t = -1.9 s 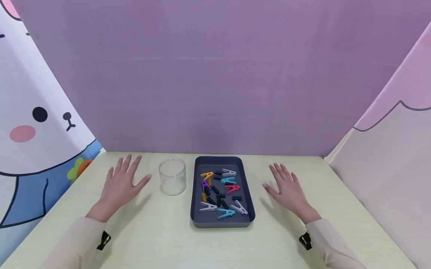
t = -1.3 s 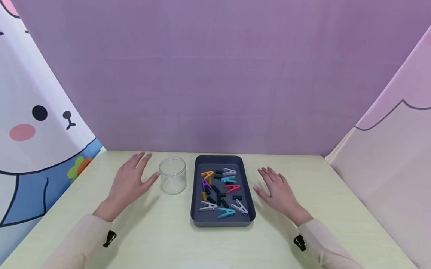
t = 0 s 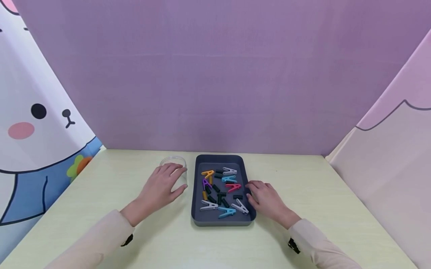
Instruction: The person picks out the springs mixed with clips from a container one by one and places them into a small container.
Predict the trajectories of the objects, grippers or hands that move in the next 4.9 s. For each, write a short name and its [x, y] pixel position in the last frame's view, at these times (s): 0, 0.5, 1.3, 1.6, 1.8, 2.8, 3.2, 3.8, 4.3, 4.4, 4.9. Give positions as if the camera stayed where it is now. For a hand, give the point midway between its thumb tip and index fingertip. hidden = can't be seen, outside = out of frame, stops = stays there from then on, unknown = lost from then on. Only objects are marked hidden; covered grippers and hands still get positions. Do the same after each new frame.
yellow spring: [205, 195] [205, 195] [205, 195] [205, 195] [205, 195] [205, 195] [205, 195] [206, 194] [205, 187] [205, 185] [195, 169]
left hand: [185, 178] [194, 185] [204, 192] [204, 194] [204, 194] [204, 197] [204, 197] [204, 196] [202, 188] [202, 186] [192, 171]

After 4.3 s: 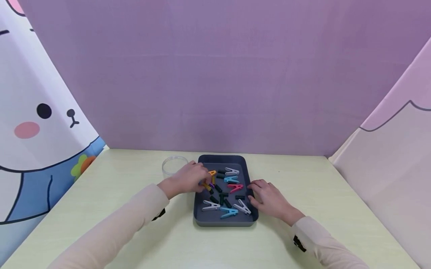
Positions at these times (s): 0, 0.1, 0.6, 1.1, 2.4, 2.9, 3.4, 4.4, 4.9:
yellow spring: [207, 187] [207, 185] [197, 169] [184, 159] [184, 177] stops
left hand: [204, 188] [204, 186] [194, 171] [180, 162] [177, 166] [180, 162] [192, 166] [208, 190] [210, 192]

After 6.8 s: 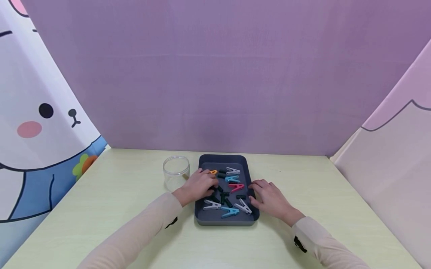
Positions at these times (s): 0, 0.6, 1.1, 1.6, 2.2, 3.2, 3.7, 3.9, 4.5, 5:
dark green spring: [213, 189] [213, 184] [209, 172] [198, 161] [184, 158] [181, 164] [171, 188] stops
left hand: [215, 190] [214, 184] [210, 174] [197, 162] [183, 160] [180, 165] [180, 165] [180, 164] [189, 163] [201, 175]

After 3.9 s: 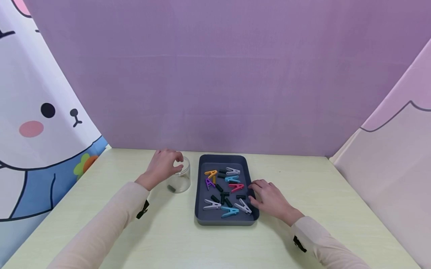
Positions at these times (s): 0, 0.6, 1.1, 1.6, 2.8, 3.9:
left hand: [181, 164] [189, 162] [201, 174] [208, 186] [213, 198] unknown

